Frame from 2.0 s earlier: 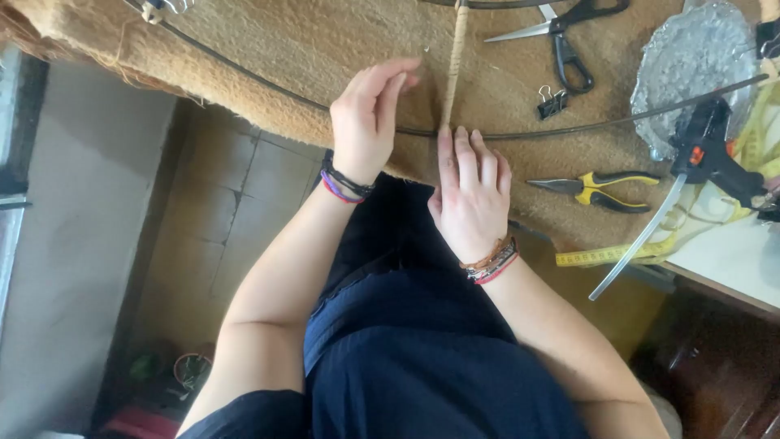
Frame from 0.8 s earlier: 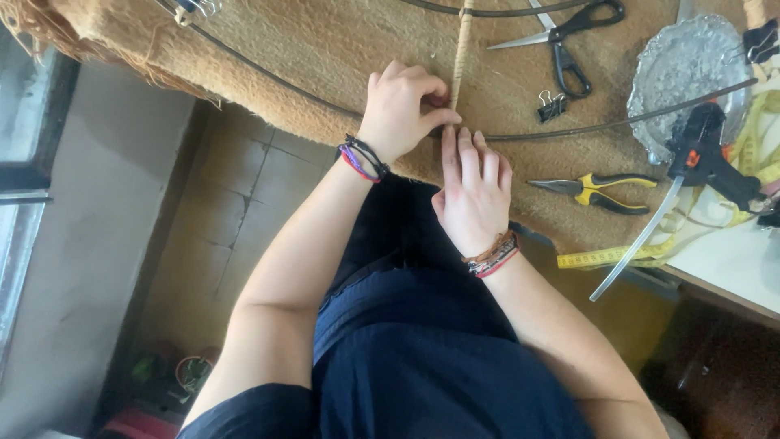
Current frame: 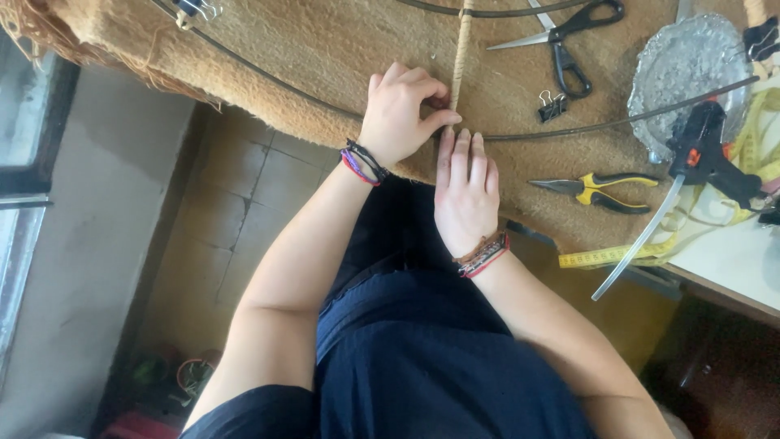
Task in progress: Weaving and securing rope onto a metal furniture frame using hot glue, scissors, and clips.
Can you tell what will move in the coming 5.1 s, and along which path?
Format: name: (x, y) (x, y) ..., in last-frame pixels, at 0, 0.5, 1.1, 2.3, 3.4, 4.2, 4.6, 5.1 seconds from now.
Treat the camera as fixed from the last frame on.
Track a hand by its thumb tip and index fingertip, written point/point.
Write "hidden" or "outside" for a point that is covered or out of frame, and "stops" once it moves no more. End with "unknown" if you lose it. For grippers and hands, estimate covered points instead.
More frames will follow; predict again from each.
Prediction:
rope-wrapped curved metal frame: (466, 27) (466, 27) (466, 27) (466, 27) (466, 27) outside (490, 18) (479, 14)
black binder clip: (552, 109) (551, 108) (481, 107) (450, 113) outside stops
black binder clip: (762, 40) (762, 40) (762, 40) (762, 40) (762, 40) (762, 40) (762, 40) (573, 85)
left hand: (460, 116)/(441, 109) (459, 116)/(445, 110) (430, 127)/(420, 108) (446, 132)/(421, 134) (440, 135)/(423, 130) (266, 56)/(263, 51) outside (361, 105)/(363, 88)
right hand: (452, 169)/(450, 131) (563, 104)/(557, 84) (494, 112)/(494, 88) (463, 122)/(461, 111) (495, 126)/(504, 108) (396, 127)/(397, 122) (315, 89)/(319, 93) (431, 93)/(427, 73)

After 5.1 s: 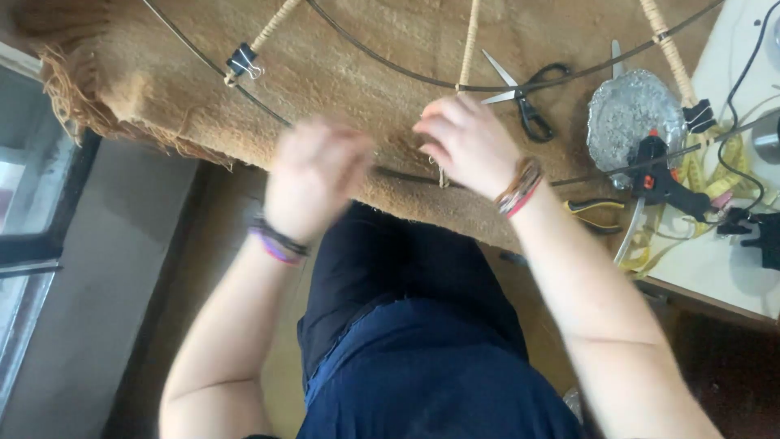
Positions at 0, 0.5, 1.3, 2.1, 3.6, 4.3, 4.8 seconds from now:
black binder clip: (533, 130) (444, 158) (712, 262) (704, 241) stops
black-handled scissors: (522, 94) (522, 94) (522, 94) (522, 94) (500, 178) (464, 174) (569, 149)
left hand: (370, 157)/(371, 144) (444, 183)/(435, 178) (451, 182)/(442, 176) (454, 181)/(447, 181) (441, 180)/(435, 169) (439, 182)/(435, 172) (444, 183)/(428, 170)
right hand: (424, 144)/(419, 128) (437, 165)/(430, 157) (705, 261)/(732, 257) (554, 114)/(552, 103) (502, 212)/(519, 186) (467, 204)/(490, 180) (556, 184)/(594, 164)

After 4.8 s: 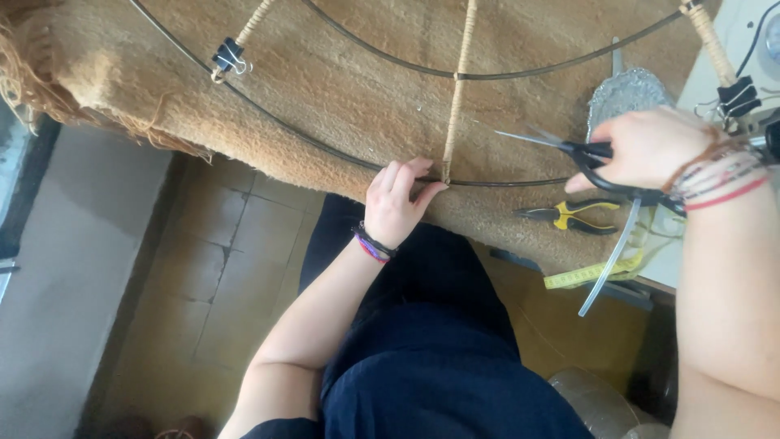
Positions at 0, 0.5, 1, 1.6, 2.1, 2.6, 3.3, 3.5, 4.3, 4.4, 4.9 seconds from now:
black-handled scissors: (574, 149) (534, 126) (523, 134) stops
yellow and black pliers: (563, 216) (563, 216) (563, 216) (566, 243) (496, 177) (485, 180) (483, 179) stops
right hand: (561, 186)/(597, 164) (544, 164)/(562, 132) (585, 203)/(584, 199) (598, 246)/(585, 232) (540, 168)/(530, 164) (517, 167)/(516, 170) (512, 173)/(514, 170) (515, 171)/(516, 169) stops

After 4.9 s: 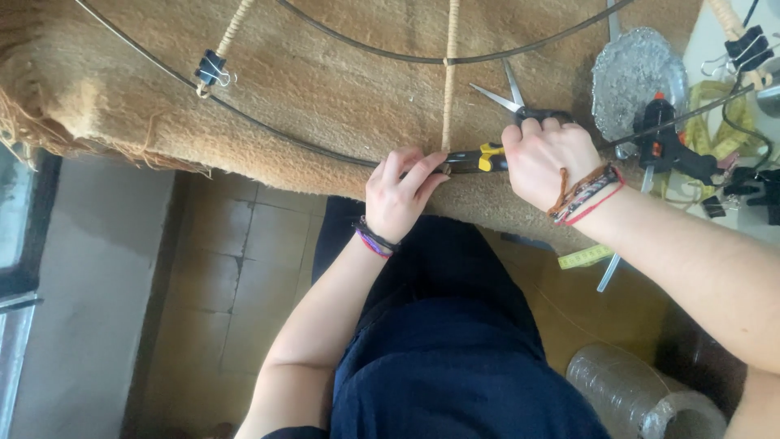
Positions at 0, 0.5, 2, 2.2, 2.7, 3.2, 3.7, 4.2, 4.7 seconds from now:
yellow and black pliers: (487, 157) (549, 212) (542, 203) stops
black and orange glue gun: (659, 138) (659, 138) hidden (569, 160) (511, 133) (503, 135) (514, 142) stops
left hand: (445, 173)/(442, 155) (449, 170)/(434, 166) (450, 162)/(448, 147) (448, 161)/(448, 140) (437, 146)/(440, 143) (434, 149)/(443, 152) (423, 147)/(423, 155) (424, 156)/(425, 158) (416, 157)/(423, 158)
right hand: (523, 151)/(524, 148) (568, 228)/(572, 199) unknown

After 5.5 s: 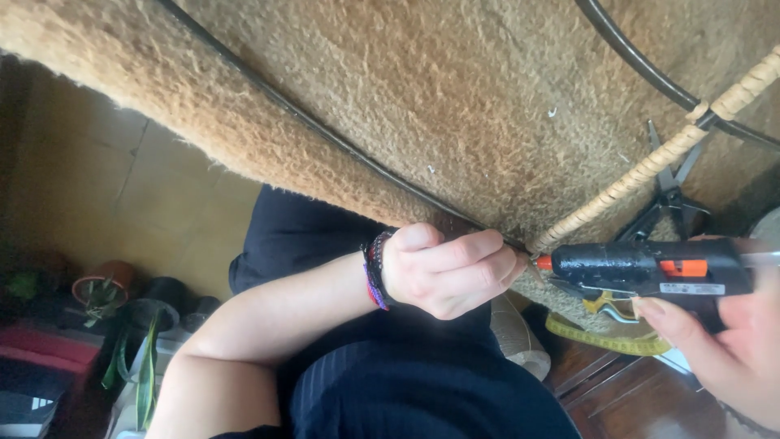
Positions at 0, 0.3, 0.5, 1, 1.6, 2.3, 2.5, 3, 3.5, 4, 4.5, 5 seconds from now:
black and orange glue gun: (658, 272) (657, 273) (657, 272) (659, 274) (667, 290) (660, 284) (661, 284) (669, 299) (712, 313) (688, 325) (654, 349) (618, 325)
left hand: (506, 263)/(519, 257) (507, 265)/(519, 257) (506, 264)/(520, 258) (506, 262)/(521, 257) (499, 271)/(510, 265) (500, 272)/(507, 264) (502, 270)/(506, 264) (504, 273)/(506, 264) (510, 264)/(511, 266) (526, 253)/(504, 257) (540, 299)/(511, 301) (539, 292)/(490, 293)
right hand: (644, 303)/(641, 267) (646, 301)/(642, 270) (646, 304)/(641, 272) (648, 304)/(647, 281) (655, 325)/(691, 270) (647, 319)/(669, 273) (646, 316)/(671, 278) (654, 332)/(689, 289) (682, 341)/(699, 319) (645, 333)/(628, 360) (615, 356)/(613, 350) (603, 304)/(649, 319)

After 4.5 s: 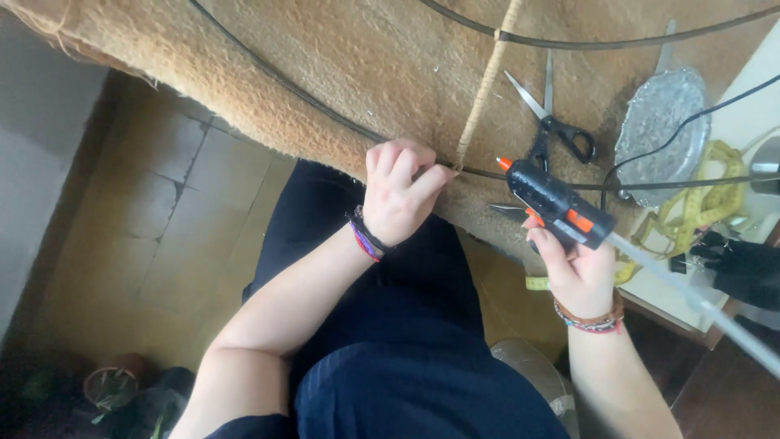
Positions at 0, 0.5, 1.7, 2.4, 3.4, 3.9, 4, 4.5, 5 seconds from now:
black and orange glue gun: (559, 206) (515, 178) (488, 139) (480, 132) (482, 127) (486, 137) (490, 139) (564, 143) (550, 132)
left hand: (457, 170)/(441, 181) (458, 170)/(423, 171) (448, 174)/(423, 172) (445, 213)/(438, 216) (433, 183)/(443, 200) (441, 176)/(428, 151) (447, 169)/(432, 155) (453, 159)/(445, 163) (453, 143)/(469, 115)
right hand: (538, 222)/(536, 220) (501, 167)/(528, 162) (478, 155)/(503, 148) (484, 156)/(503, 146) (478, 149)/(497, 136) (482, 151)/(497, 141) (482, 150)/(500, 141) (506, 152)/(537, 144) (506, 154)/(512, 144)

